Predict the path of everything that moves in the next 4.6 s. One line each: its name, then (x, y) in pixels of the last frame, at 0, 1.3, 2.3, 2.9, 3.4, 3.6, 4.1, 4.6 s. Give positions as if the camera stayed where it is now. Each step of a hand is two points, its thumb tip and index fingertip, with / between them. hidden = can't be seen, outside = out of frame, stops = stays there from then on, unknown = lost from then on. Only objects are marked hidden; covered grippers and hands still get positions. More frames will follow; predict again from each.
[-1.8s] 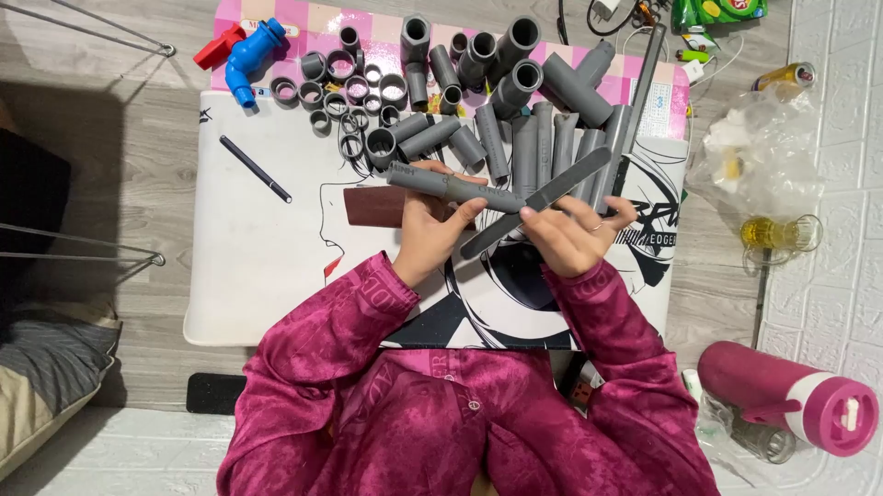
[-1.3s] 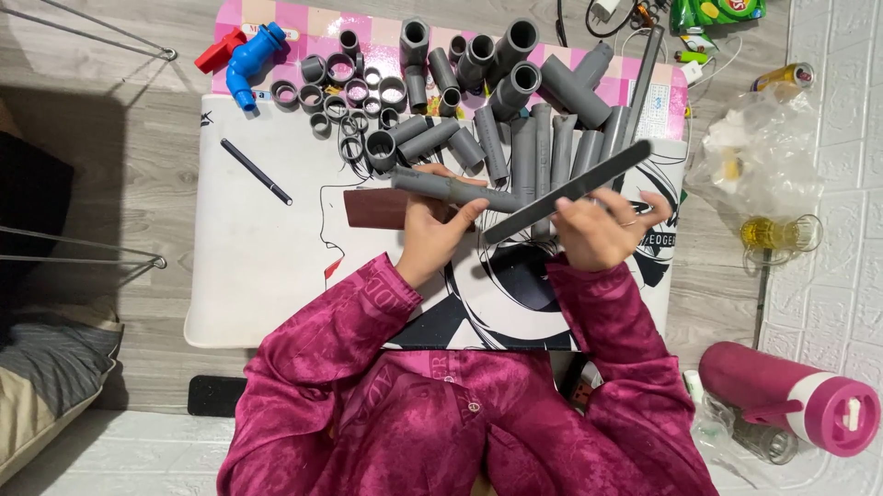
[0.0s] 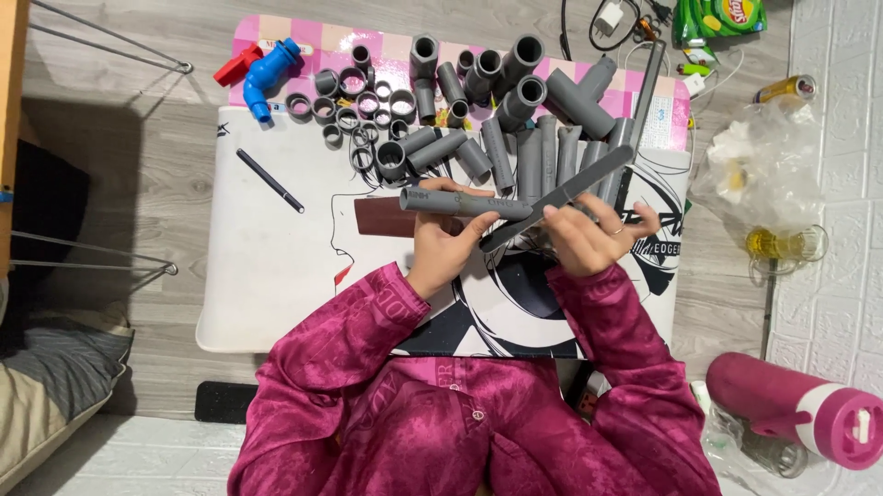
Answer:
gray PVC pipe: (465, 205) (455, 187) (462, 178) (451, 168) (438, 168) (430, 166) (425, 157) (435, 157)
long black nail file: (557, 198) (537, 233) (535, 264) (535, 254) (541, 250) (541, 247) (536, 232) (521, 223)
left hand: (492, 211)/(457, 193) (474, 199)/(439, 149) (467, 193)/(486, 163) (494, 227)/(469, 155) (482, 217)/(450, 141) (465, 209)/(438, 140) (443, 189)/(450, 156) (472, 210)/(466, 179)
right hand: (552, 210)/(542, 209) (518, 230)/(521, 217) (514, 244)/(507, 240) (513, 235)/(509, 230) (520, 288)/(509, 220) (531, 273)/(511, 217) (516, 240)/(512, 212) (521, 223)/(505, 211)

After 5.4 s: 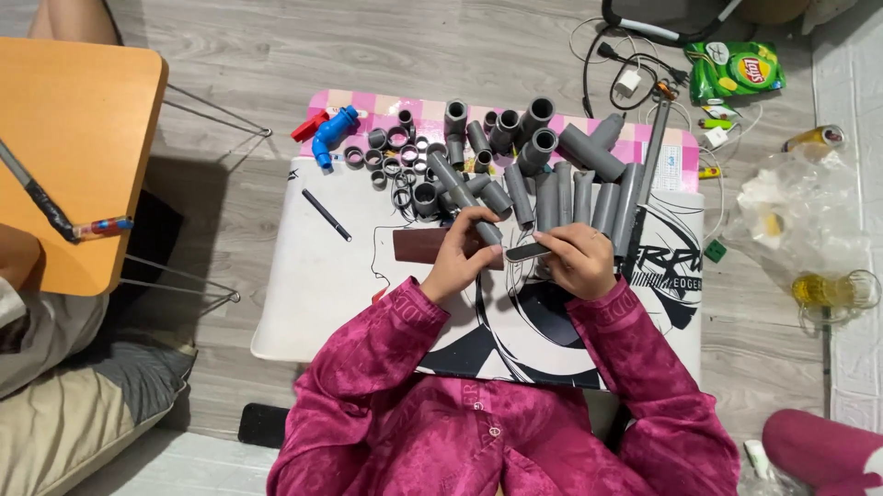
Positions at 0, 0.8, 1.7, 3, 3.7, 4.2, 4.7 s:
gray PVC pipe: (464, 200) (470, 203) (495, 209) (494, 210) stops
left hand: (503, 249)/(499, 222) (509, 248)/(498, 229) (516, 260)/(526, 247) stops
right hand: (549, 239)/(534, 233) (545, 244)/(543, 240) (533, 256)/(534, 251) (537, 255)/(536, 246) (534, 258)/(534, 253) (534, 253)/(537, 249) (546, 248)/(547, 241)

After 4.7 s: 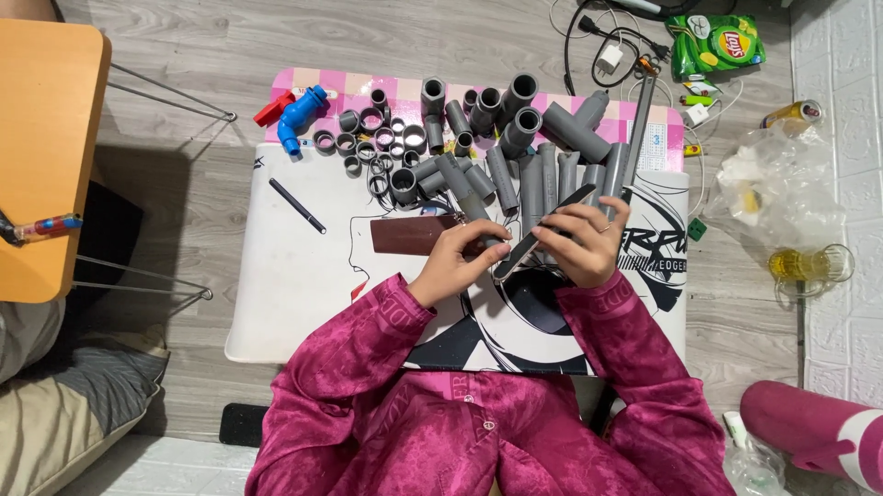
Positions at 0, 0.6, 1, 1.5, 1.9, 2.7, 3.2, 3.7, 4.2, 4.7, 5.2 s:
right hand: (532, 237)/(533, 230) (523, 244)/(522, 239) (520, 247)/(519, 244) (528, 238)/(529, 232) (527, 238)/(528, 235) (537, 232)/(537, 229) (536, 229)/(536, 226) (528, 239)/(528, 236) (528, 247)/(524, 240) (535, 237)/(536, 233) (534, 237)/(536, 233)

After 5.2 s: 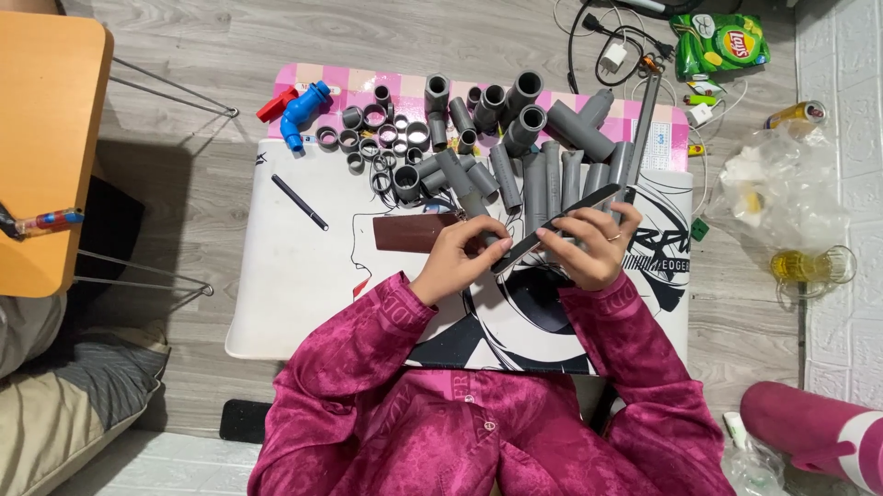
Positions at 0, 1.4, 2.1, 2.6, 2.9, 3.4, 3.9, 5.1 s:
gray PVC pipe: (472, 201) (465, 203) (467, 201) (471, 202) (470, 202) (474, 205) (470, 202) (465, 178)
left hand: (510, 245)/(507, 239) (505, 249)/(501, 234) (510, 256)/(499, 236) (508, 262)/(503, 228) (507, 262)/(504, 232) (509, 267)/(505, 236) (509, 258)/(503, 230) (477, 215)/(450, 170)
right hand: (538, 236)/(539, 232) (563, 222)/(556, 225) (555, 228)/(545, 233) (551, 226)/(544, 232) (556, 226)/(546, 229) (553, 227)/(547, 229) (551, 227)/(544, 230) (548, 239)/(534, 241)

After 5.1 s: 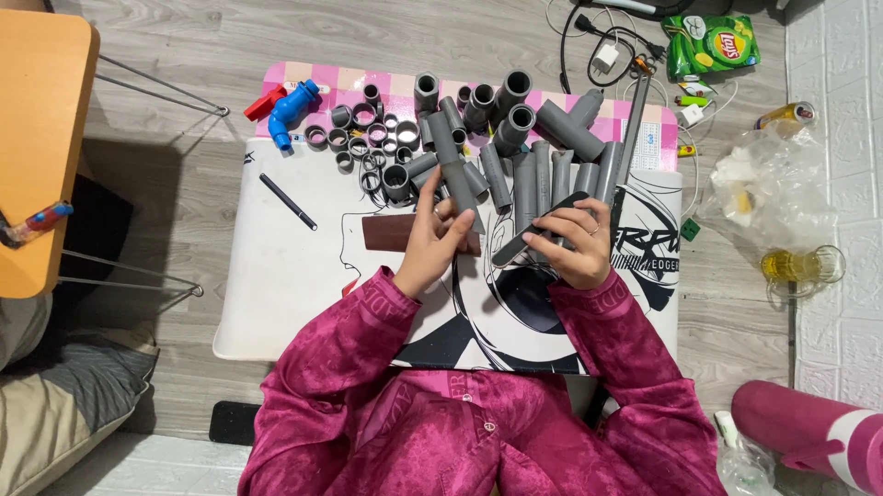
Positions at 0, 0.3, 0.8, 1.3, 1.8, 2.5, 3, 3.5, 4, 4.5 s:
gray PVC pipe: (455, 175) (458, 173) (471, 187) (466, 186) (473, 184) (458, 183) (475, 188) stops
long black nail file: (541, 229) (556, 224) (548, 232) (566, 223) (540, 232) (544, 230) (545, 231) (563, 221) (556, 223) (541, 232)
left hand: (468, 213)/(440, 167) (471, 216)/(440, 165) (491, 228)/(469, 177) (485, 227)/(464, 180) (488, 228)/(464, 182) (476, 214)/(453, 174) (489, 232)/(468, 186) stops
right hand: (537, 236)/(524, 238) (532, 233)/(521, 239) (526, 238)/(512, 244) (549, 226)/(541, 229) (521, 234)/(522, 241) (530, 228)/(517, 243) (522, 241)/(513, 238) (543, 229)/(531, 228) (534, 235)/(526, 229) (516, 241)/(514, 239)

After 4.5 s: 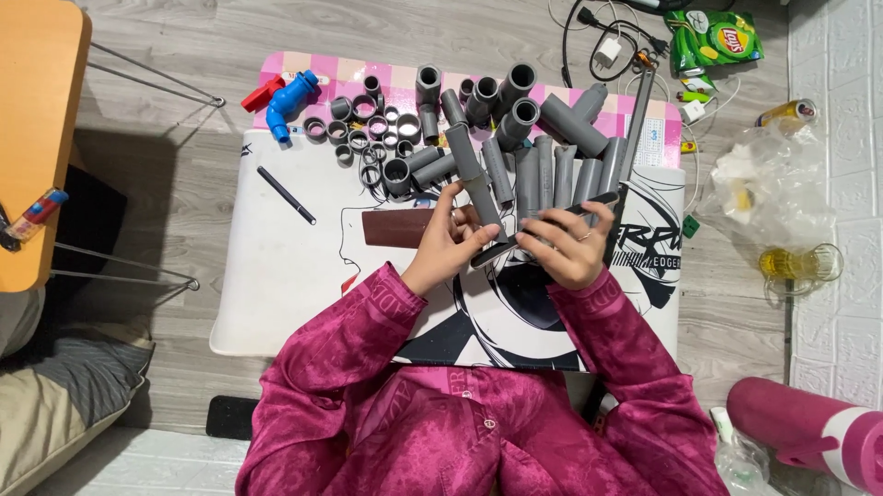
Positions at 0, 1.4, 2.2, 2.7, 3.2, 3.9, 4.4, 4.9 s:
long black nail file: (544, 229) (558, 218) (563, 217) (559, 217) (567, 215) (564, 214) (547, 220) (562, 213)
right hand: (518, 238)/(516, 236) (531, 227)/(531, 223) (536, 225)/(541, 221) (534, 228)/(538, 221) (543, 218)/(549, 213) (538, 218)/(541, 215) (519, 225)/(524, 224) (537, 217)/(538, 214)

